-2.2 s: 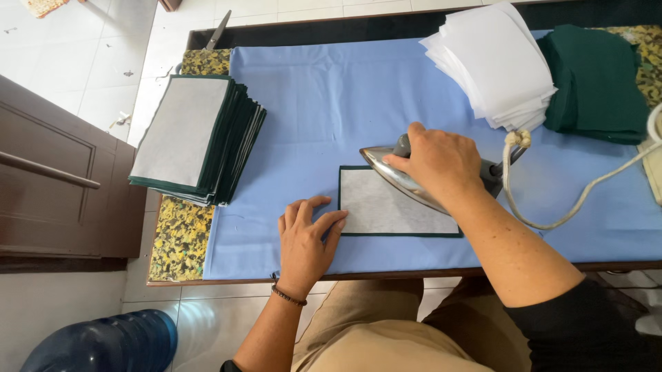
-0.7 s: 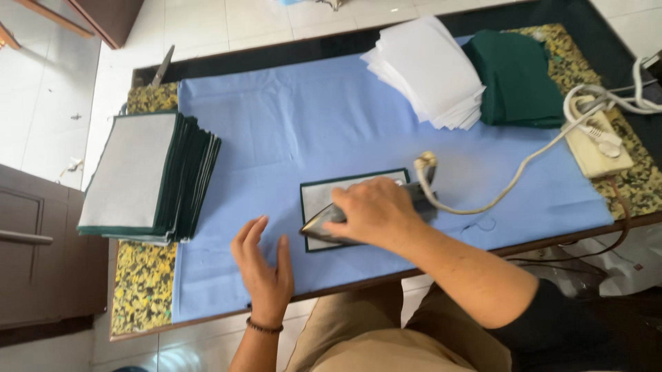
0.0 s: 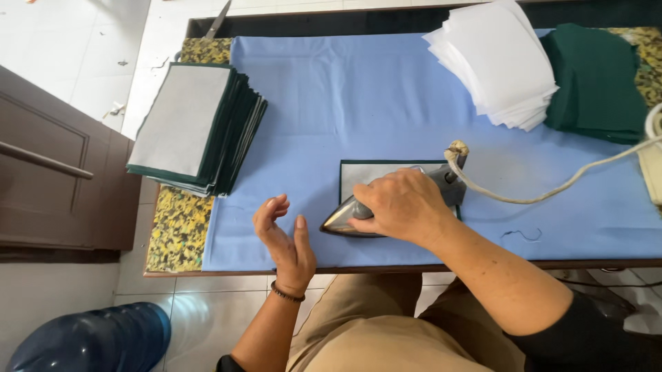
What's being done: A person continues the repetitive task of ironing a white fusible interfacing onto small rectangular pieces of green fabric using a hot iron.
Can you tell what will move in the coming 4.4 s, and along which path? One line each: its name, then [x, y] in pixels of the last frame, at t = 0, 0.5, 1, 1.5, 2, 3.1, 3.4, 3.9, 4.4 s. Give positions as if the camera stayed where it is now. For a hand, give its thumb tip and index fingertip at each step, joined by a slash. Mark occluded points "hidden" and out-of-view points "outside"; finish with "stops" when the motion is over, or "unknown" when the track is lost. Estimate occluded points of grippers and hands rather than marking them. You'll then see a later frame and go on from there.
gray and chrome electric iron: [396, 205] [391, 180] [400, 168] [431, 179] [449, 209] [524, 182] [536, 175] stops
left hand: [299, 222]/[274, 206] [344, 220]/[333, 210] [346, 222]/[344, 220] [347, 222]/[345, 220] [342, 222]/[335, 200] [343, 221]/[333, 198] [335, 219]/[323, 201] stops
right hand: [352, 226]/[377, 212] [342, 184]/[374, 171] [352, 165]/[380, 156] [385, 176]/[418, 170] [406, 229]/[437, 218] [468, 164]/[512, 163] [661, 86]/outside [591, 126]/[579, 122] [598, 115]/[592, 117]

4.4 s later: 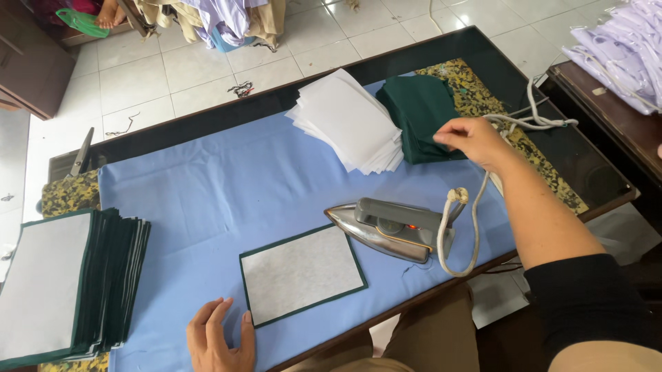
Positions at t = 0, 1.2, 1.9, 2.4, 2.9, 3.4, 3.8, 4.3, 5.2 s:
gray and chrome electric iron: [390, 227] [390, 227] [390, 227] [390, 227] [390, 227] [391, 234] [421, 219] stops
dark green fabric rectangle: [426, 116] [411, 261] [329, 274] [288, 271] [291, 277] [288, 289] stops
white interfacing sheet: [348, 116] [348, 116] [348, 116] [348, 116] [348, 116] [348, 116] [348, 116] [347, 110] [299, 228]
left hand: [244, 316]/[231, 307] [375, 268]/[376, 248] [289, 280]/[281, 260] [254, 310]/[260, 301] [264, 322]/[267, 315] [258, 288]/[246, 273] [257, 295]/[246, 279] [261, 294]/[241, 270] [243, 264]/[239, 254]
right hand: [438, 144]/[435, 144] [407, 214]/[393, 213] [380, 213]/[377, 205] [365, 268]/[355, 269] [365, 281]/[360, 281] [414, 215]/[389, 208] [439, 207]/[424, 193] [337, 155]/[345, 141] [328, 245]/[323, 247]

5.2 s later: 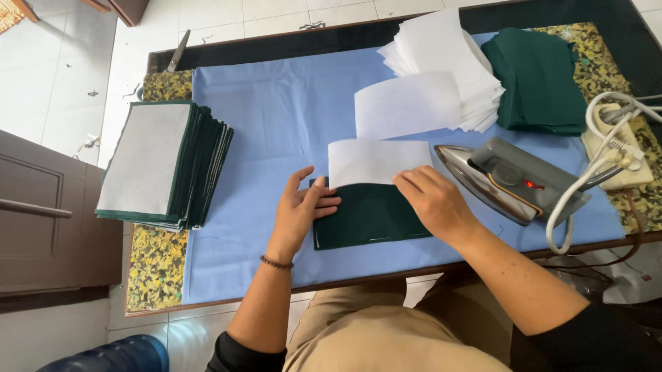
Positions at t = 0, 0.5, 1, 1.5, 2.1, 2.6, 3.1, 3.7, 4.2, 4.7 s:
gray and chrome electric iron: [512, 181] [512, 181] [512, 181] [512, 181] [512, 181] [515, 181] [426, 184] [411, 182] [424, 183] [421, 187]
white interfacing sheet: [380, 162] [374, 199] [369, 208] [373, 208] [363, 212] stops
left hand: [321, 183]/[312, 176] [327, 224]/[320, 207] [324, 236]/[325, 222] [326, 235]/[326, 221] [326, 235]/[325, 221] [328, 235]/[328, 223] [328, 235]/[328, 223] [326, 236]/[327, 223] [325, 241]/[324, 225] [321, 239]/[318, 225]
right hand: [403, 186]/[397, 188] [405, 220]/[395, 223] [405, 231]/[392, 232] [415, 238]/[399, 232] [364, 225]/[366, 186] [492, 162]/[528, 162] [394, 174]/[417, 173] [373, 179]/[409, 174] [384, 177]/[422, 170] [387, 176]/[420, 173]

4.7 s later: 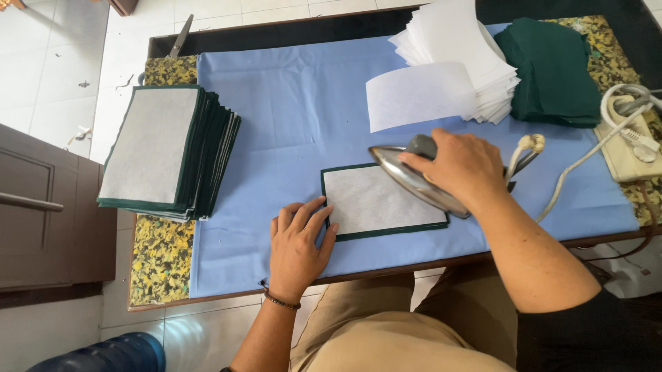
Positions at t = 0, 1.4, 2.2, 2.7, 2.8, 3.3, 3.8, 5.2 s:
gray and chrome electric iron: [440, 176] [377, 212] [403, 214] [426, 194] [408, 191] [378, 178] [378, 187] [422, 203]
left hand: [334, 229]/[331, 215] [290, 239]/[269, 228] [296, 237]/[296, 224] [342, 235]/[314, 205] [342, 235]/[311, 203] [343, 236]/[315, 202] [329, 236]/[293, 211] [311, 232]/[298, 217]
right hand: [404, 164]/[437, 162] [335, 228]/[362, 216] [374, 245]/[396, 224] [388, 206]/[415, 191] [368, 204]/[396, 187] [333, 189]/[364, 174] [328, 193]/[359, 184] [385, 228]/[409, 207]

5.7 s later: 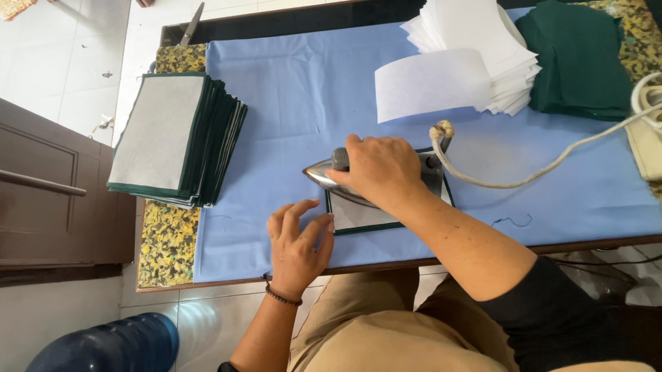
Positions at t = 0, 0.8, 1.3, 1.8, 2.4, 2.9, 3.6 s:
gray and chrome electric iron: [378, 175] [377, 176] [392, 166] [444, 160] [405, 199] [393, 201] [433, 181]
left hand: [328, 227]/[331, 224] [340, 227]/[338, 225] [340, 228]/[337, 225] [341, 227]/[338, 224] [306, 226]/[293, 215] [313, 222]/[312, 192] [351, 228]/[340, 202]
right hand: [330, 180]/[362, 171] [329, 179]/[362, 168] [347, 170]/[380, 157] [405, 159]/[440, 147] [365, 222]/[392, 202] [355, 227]/[382, 209] [390, 178]/[428, 170]

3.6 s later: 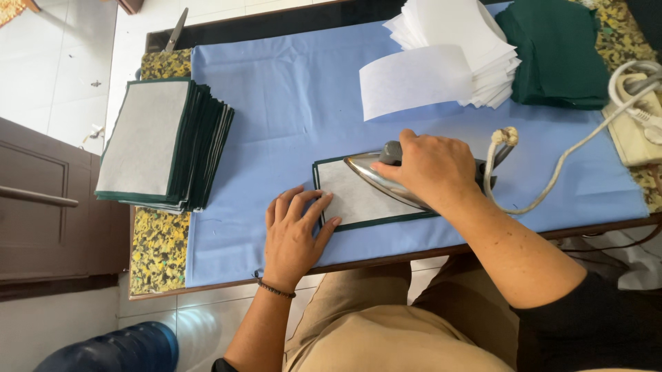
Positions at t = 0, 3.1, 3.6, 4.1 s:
gray and chrome electric iron: [419, 176] [517, 156] stops
dark green fabric rectangle: [554, 52] [568, 45] [614, 52] [537, 171]
right hand: [376, 174]/[413, 165] [590, 61]/[587, 58] [623, 46]/[609, 49] [563, 127]/[546, 129]

